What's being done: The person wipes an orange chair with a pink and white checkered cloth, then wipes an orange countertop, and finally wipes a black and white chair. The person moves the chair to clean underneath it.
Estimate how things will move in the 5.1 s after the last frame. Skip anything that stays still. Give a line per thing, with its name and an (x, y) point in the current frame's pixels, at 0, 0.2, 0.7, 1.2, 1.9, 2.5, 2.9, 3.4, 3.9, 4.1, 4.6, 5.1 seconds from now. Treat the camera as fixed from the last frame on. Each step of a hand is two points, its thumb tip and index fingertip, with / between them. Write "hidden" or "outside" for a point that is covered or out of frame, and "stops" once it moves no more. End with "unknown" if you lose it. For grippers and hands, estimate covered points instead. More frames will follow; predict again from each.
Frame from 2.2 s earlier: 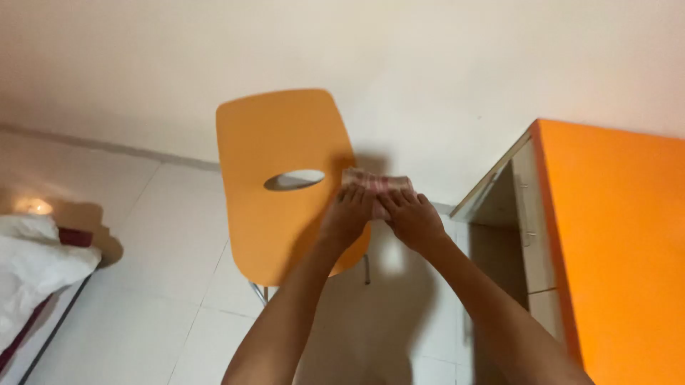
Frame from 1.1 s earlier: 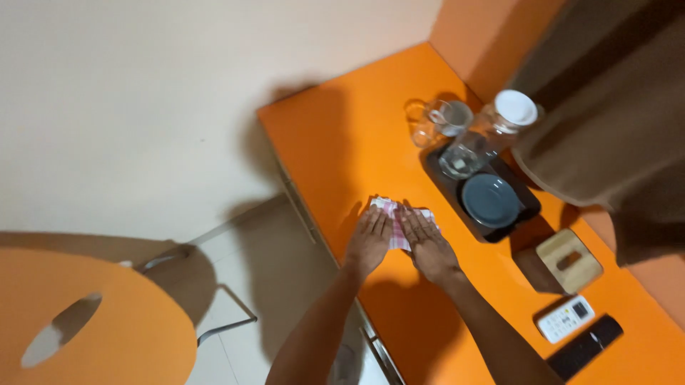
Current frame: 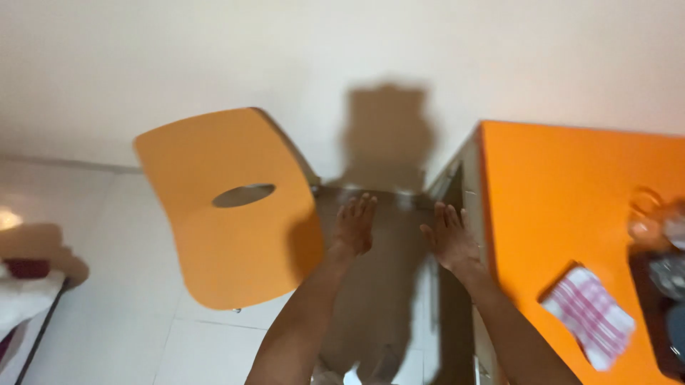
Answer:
orange chair with metal legs: (244, 210) (244, 210) (244, 210) (244, 210) (244, 210) (244, 210) (251, 193) (260, 186) (253, 187) (253, 187) (266, 191) (266, 191)
left hand: (365, 228)/(372, 199) (322, 230)/(317, 199) (256, 213)/(240, 184) (219, 164)/(205, 138) (195, 144)/(194, 115) (191, 134)/(197, 117) (175, 132)/(179, 123) (199, 136)/(197, 137) (197, 142)/(195, 142) (203, 143)/(198, 137) (237, 152)/(244, 130) (235, 149)/(249, 131)
right hand: (424, 228)/(439, 203) (383, 214)/(394, 191) (315, 186)/(321, 166) (278, 148)/(286, 130) (236, 154)/(252, 139) (246, 170)/(262, 155) (209, 144)/(217, 122) (202, 132)/(204, 119) (205, 142)/(204, 121) (210, 146)/(210, 123) (260, 177)/(272, 156) (275, 184)/(289, 165)

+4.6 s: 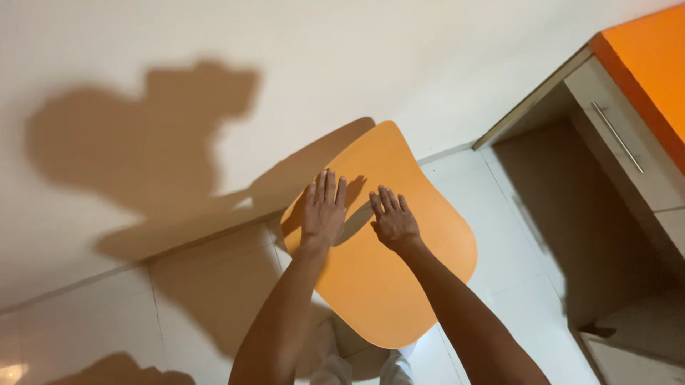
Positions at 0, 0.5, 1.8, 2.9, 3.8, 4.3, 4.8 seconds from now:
orange chair with metal legs: (375, 233) (375, 233) (380, 234) (380, 243) (467, 269) (498, 265) (473, 256)
left hand: (342, 207)/(340, 177) (335, 204)/(341, 175) (307, 221)/(299, 216) (301, 245)/(299, 242) (403, 282)/(393, 275) (411, 250)/(419, 208) (423, 213)/(429, 208)
right hand: (373, 223)/(374, 192) (392, 223)/(398, 194) (309, 211)/(310, 191) (296, 223)/(305, 217) (393, 258)/(407, 226) (436, 243)/(462, 212) (420, 240)/(432, 225)

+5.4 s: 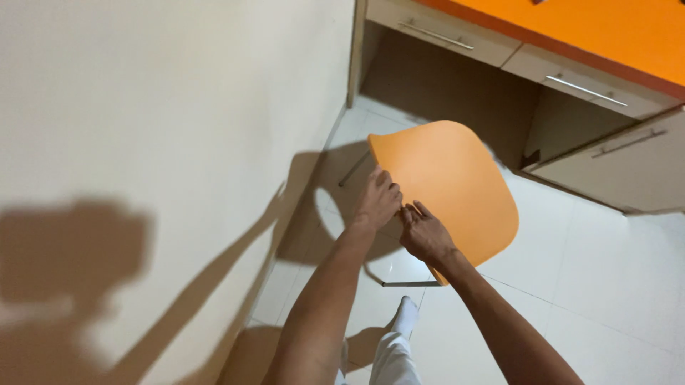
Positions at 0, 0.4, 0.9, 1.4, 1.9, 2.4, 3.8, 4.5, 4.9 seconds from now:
orange chair with metal legs: (437, 196) (435, 176) (464, 136) (512, 77) (532, 33) (538, 25) (548, 13) outside outside
left hand: (390, 202)/(394, 193) (393, 198)/(395, 186) (415, 179)/(416, 170) (449, 135)/(447, 129) (481, 97)/(476, 91) (494, 85)/(484, 76) (507, 54)/(495, 45) (536, 34)/(536, 8) (555, 5)/outside
right hand: (408, 230)/(404, 205) (416, 219)/(407, 198) (439, 200)/(448, 195) (483, 152)/(494, 152) (511, 114)/(520, 110) (522, 97)/(529, 93) (541, 55)/(541, 44) (543, 32)/(546, 8) (550, 9)/outside

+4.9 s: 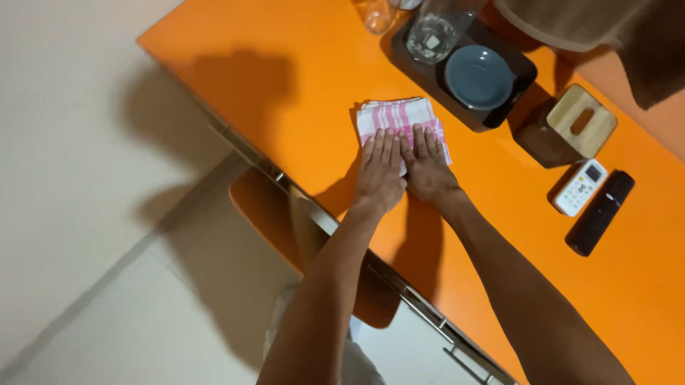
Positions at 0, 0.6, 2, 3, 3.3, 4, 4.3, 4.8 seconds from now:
pink and white checkered cloth: (401, 133) (405, 126) (411, 170) (443, 208) (469, 236) (489, 273) (461, 270) (439, 277)
left hand: (402, 179)/(396, 135) (406, 164)/(392, 124) (407, 189)/(389, 160) (421, 223)/(405, 189) (443, 247)/(429, 213) (469, 277)/(440, 246) (447, 272)/(416, 243) (425, 278)/(395, 248)
right hand: (403, 176)/(403, 133) (410, 158)/(401, 117) (406, 177)/(399, 152) (437, 227)/(427, 194) (443, 240)/(437, 206) (450, 274)/(446, 233) (428, 268)/(427, 232) (422, 271)/(411, 241)

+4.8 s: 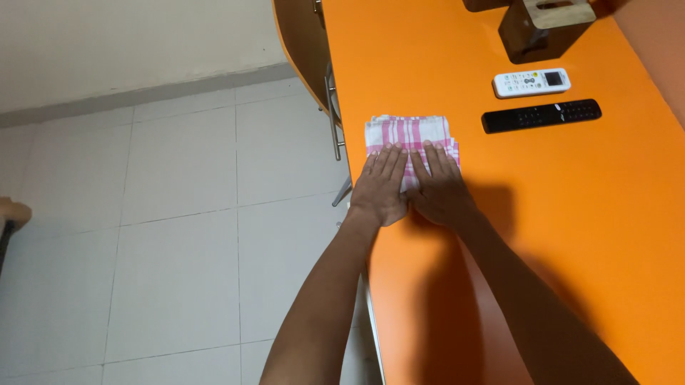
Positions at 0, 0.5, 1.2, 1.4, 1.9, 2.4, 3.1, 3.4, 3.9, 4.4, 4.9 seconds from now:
pink and white checkered cloth: (410, 151) (399, 153) (369, 124) (363, 118) (379, 194) (391, 198) (375, 119) (368, 100) (364, 92) (365, 83) (379, 76)
left hand: (409, 193)/(401, 150) (397, 195)/(390, 154) (370, 165)/(362, 124) (364, 157)/(355, 119) (379, 236)/(371, 196) (386, 242)/(382, 197) (372, 159)/(366, 120) (366, 140)/(359, 102) (363, 131)/(356, 93) (363, 121)/(357, 85) (379, 114)/(372, 78)
right hand: (411, 191)/(416, 153) (397, 196)/(405, 156) (373, 164)/(376, 124) (365, 156)/(369, 117) (384, 235)/(385, 197) (394, 238)/(397, 201) (378, 157)/(381, 123) (372, 137)/(375, 103) (371, 129)/(372, 96) (368, 117)/(372, 86) (382, 115)/(385, 81)

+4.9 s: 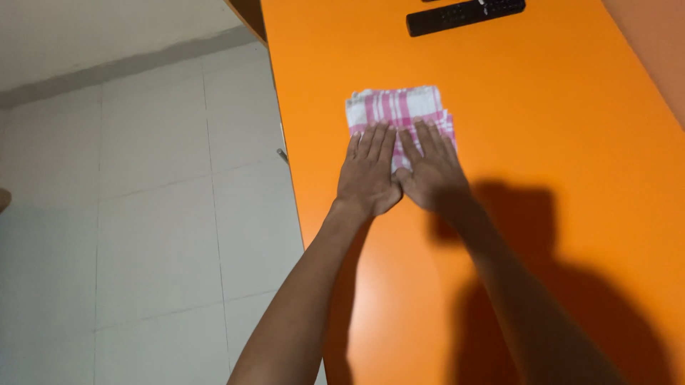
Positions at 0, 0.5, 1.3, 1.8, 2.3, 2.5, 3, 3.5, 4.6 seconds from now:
pink and white checkered cloth: (398, 126) (496, 198) (553, 266) (558, 295) (641, 290) (657, 280) (655, 291) (644, 293) outside
left hand: (397, 172)/(389, 128) (479, 245)/(482, 194) (540, 316)/(541, 263) (538, 354)/(551, 301) (618, 346)/(633, 296) (618, 331)/(642, 281) (613, 342)/(641, 292) (617, 345)/(636, 294) (666, 253)/(678, 205)
right hand: (400, 173)/(405, 131) (486, 244)/(502, 204) (538, 309)/(562, 276) (547, 330)/(567, 294) (610, 332)/(646, 297) (629, 337)/(670, 303) (612, 336)/(654, 300) (614, 331)/(662, 294) (654, 253)/outside

